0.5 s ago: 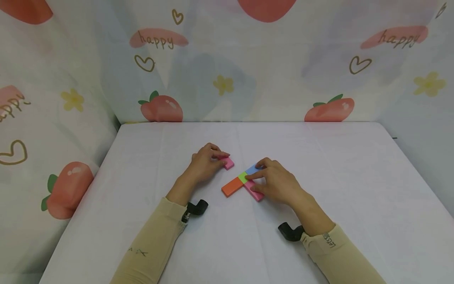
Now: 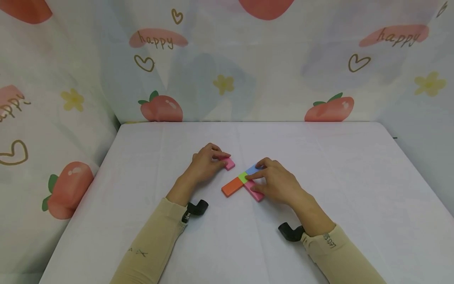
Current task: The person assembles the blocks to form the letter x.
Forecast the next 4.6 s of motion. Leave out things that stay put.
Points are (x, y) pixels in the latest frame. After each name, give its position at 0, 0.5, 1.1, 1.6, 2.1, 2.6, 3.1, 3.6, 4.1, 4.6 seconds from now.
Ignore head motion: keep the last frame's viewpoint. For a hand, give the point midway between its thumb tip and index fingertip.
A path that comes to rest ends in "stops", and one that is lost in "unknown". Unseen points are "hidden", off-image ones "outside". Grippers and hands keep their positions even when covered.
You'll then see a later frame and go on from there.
pink rectangular block: (228, 161) (228, 162) (229, 163) (230, 164) (231, 165) (233, 166) stops
left hand: (237, 159) (237, 160) (238, 161) (239, 161) (240, 162) (242, 163) stops

